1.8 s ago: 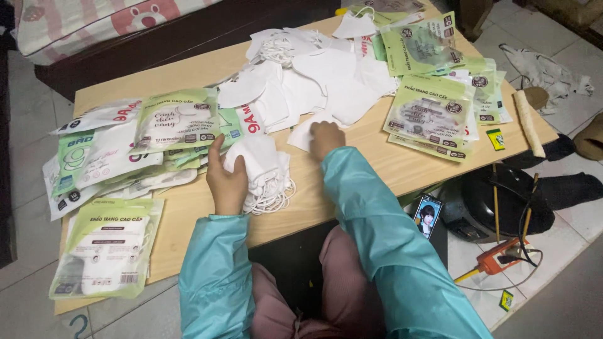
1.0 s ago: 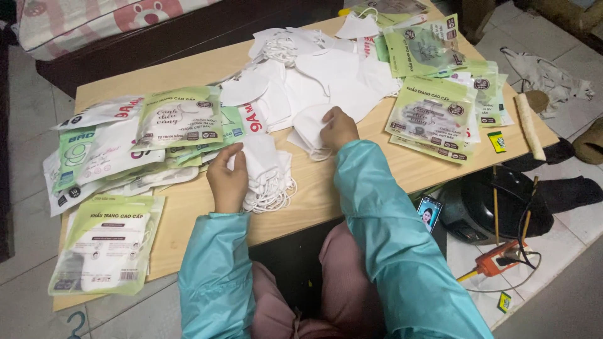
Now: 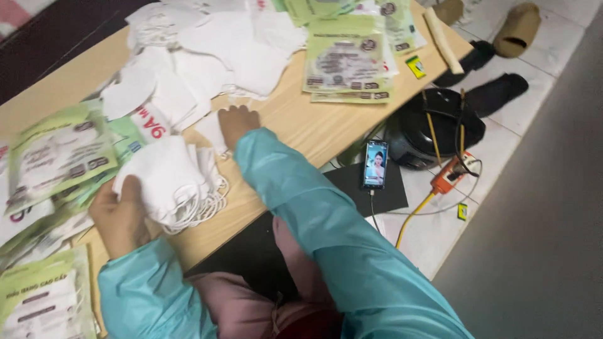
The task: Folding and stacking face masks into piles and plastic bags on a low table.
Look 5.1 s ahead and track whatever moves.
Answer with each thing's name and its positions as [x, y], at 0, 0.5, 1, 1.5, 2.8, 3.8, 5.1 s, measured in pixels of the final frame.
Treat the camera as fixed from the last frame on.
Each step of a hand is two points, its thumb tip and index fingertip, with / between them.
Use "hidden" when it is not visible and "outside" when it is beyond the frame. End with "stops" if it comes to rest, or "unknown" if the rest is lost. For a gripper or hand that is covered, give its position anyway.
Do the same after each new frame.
stack of white face masks: [170, 181] [176, 182] [166, 182] [157, 188] [163, 183] [165, 184] [177, 180]
stack of white face masks: hidden hidden hidden hidden [235, 129] [227, 119] [233, 127]
white face mask: [213, 130] [224, 122] [178, 96] [142, 168] hidden hidden hidden
left hand: [133, 180]/[134, 175] [141, 180]/[136, 175] [111, 182]/[108, 173] [116, 170]/[116, 167] [132, 181]/[126, 166] [134, 175]/[133, 164] [142, 183]/[142, 168]
right hand: [229, 121]/[225, 118] [234, 128]/[226, 126] [196, 111]/[193, 95] [167, 180]/[153, 178] [228, 110]/[225, 91] [226, 93]/[225, 86] [243, 110]/[240, 100]

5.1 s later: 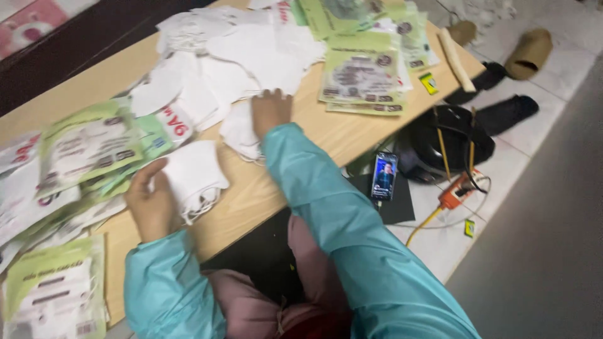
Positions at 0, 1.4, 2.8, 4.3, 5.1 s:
stack of white face masks: [193, 176] [190, 182] [186, 179] [181, 161] [177, 161]
left hand: [161, 176]/[163, 162] [167, 183]/[163, 166] [162, 172]/[154, 165] [169, 165]/[165, 155] [169, 165]/[167, 156]
right hand: [259, 114]/[257, 105] [245, 127]/[251, 97] [178, 160]/[177, 131] [255, 123]/[255, 116] [256, 113]/[259, 102]

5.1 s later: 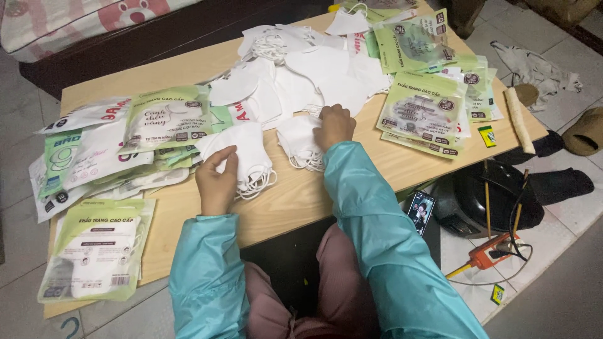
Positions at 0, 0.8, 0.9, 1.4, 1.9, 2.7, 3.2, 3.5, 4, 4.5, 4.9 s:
stack of white face masks: [241, 153] [251, 159] [250, 158] [254, 161] [253, 161] [241, 164] [252, 161] [246, 161] [257, 165] [259, 159] [261, 163]
white face mask: hidden hidden hidden hidden hidden hidden [299, 136] [299, 124] [255, 153] hidden hidden
left hand: [234, 156]/[234, 147] [240, 153]/[236, 154] [238, 157]/[232, 153] [243, 160]/[244, 146] [241, 160]/[242, 145] [220, 154]/[218, 153] [233, 160]/[231, 143] [227, 160]/[230, 148] [233, 145]/[234, 143] [234, 154]/[233, 143] [238, 158]/[242, 147]
right hand: [317, 128]/[322, 119] [274, 131]/[274, 127] [289, 125]/[294, 117] [310, 137]/[318, 117] [316, 137]/[314, 126] [265, 141]/[259, 137] [302, 139]/[316, 121] [310, 115]/[308, 111] [263, 139]/[263, 131] [322, 131]/[336, 113] [329, 128]/[339, 113]

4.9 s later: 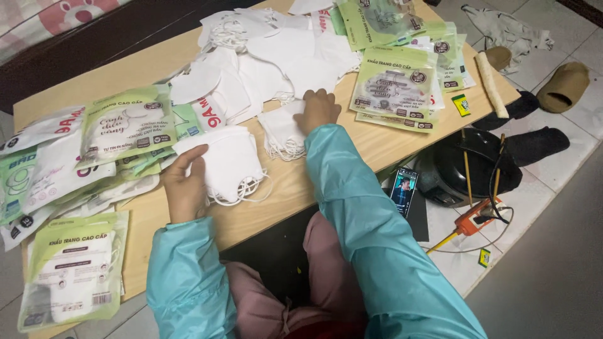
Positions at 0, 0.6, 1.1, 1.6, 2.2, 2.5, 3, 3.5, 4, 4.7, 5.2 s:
white face mask: hidden hidden hidden hidden [281, 121] [264, 102] [215, 154] hidden hidden hidden hidden
left hand: [201, 160]/[204, 147] [197, 146]/[204, 144] [209, 154]/[210, 148] [209, 156]/[210, 149] [205, 161]/[210, 148] [198, 162]/[203, 150] [204, 152]/[202, 152] [203, 158]/[203, 156] [204, 163]/[197, 145] [205, 151]/[202, 149] [207, 148]/[205, 143]
right hand: [298, 116]/[306, 99] [253, 125]/[252, 119] [294, 115]/[304, 96] [299, 118]/[304, 107] [300, 117]/[302, 112] [282, 91]/[284, 84] [221, 135]/[218, 127] [281, 128]/[292, 110] [298, 78]/[297, 73] [253, 124]/[257, 117] [284, 103]/[281, 98]

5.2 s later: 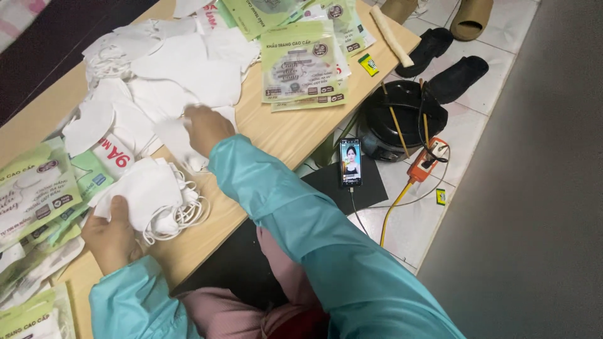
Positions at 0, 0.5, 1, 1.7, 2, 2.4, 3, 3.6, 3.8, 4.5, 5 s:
stack of white face masks: [151, 196] [164, 183] [156, 181] [150, 190] [117, 189] [121, 196] [131, 197] [115, 198] [119, 196] [115, 204] [117, 202]
stack of white face masks: hidden hidden hidden [193, 189] [178, 189] stops
white face mask: [177, 139] [154, 173] hidden hidden hidden hidden hidden hidden hidden hidden hidden
white face mask: hidden hidden hidden hidden hidden [181, 169] [129, 178] hidden hidden hidden hidden
left hand: [118, 198]/[116, 192] [154, 180]/[139, 168] [146, 176]/[133, 161] [126, 193]/[105, 172] [91, 207]/[83, 191] [96, 209]/[86, 194] [86, 194]/[102, 195] [92, 212]/[36, 200] [98, 209]/[90, 193] [93, 214]/[88, 200] [94, 213]/[89, 199]
right hand: [188, 122]/[186, 117] [166, 159]/[166, 152] [156, 154]/[158, 147] [148, 149]/[146, 144] [190, 154]/[190, 134] [196, 155]/[189, 137] [145, 151]/[149, 142] [191, 167]/[190, 148] [199, 157]/[190, 152] [189, 157]/[191, 145] [205, 161]/[195, 153]

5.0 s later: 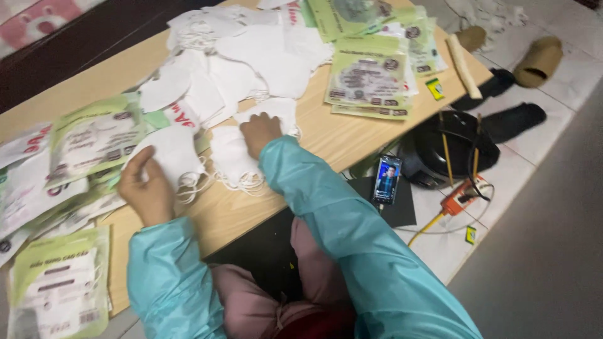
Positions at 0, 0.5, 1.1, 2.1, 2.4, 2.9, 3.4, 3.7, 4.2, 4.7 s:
stack of white face masks: [172, 158] [170, 159] [192, 168] [161, 158] [183, 166] [164, 161] [172, 158] [169, 164] [177, 169] [181, 168]
white face mask: hidden hidden hidden [223, 127] [188, 152] hidden hidden hidden hidden hidden
white face mask: hidden hidden hidden hidden hidden [229, 146] [222, 138] [181, 140] hidden hidden
left hand: [151, 163]/[151, 149] [148, 166]/[150, 151] [177, 155]/[173, 152] [139, 159]/[135, 149] [165, 145]/[164, 143] [134, 162]/[117, 151] [139, 163]/[141, 148] [125, 154]/[137, 152] [152, 167]/[137, 152] [155, 172]/[155, 153]
right hand: [252, 142]/[245, 132] [250, 130]/[239, 121] [204, 131]/[201, 126] [233, 113]/[237, 104] [205, 137]/[207, 126] [245, 144]/[244, 123] [240, 127]/[231, 118] [208, 122]/[211, 116] [225, 148]/[230, 129] [245, 139]/[237, 135]

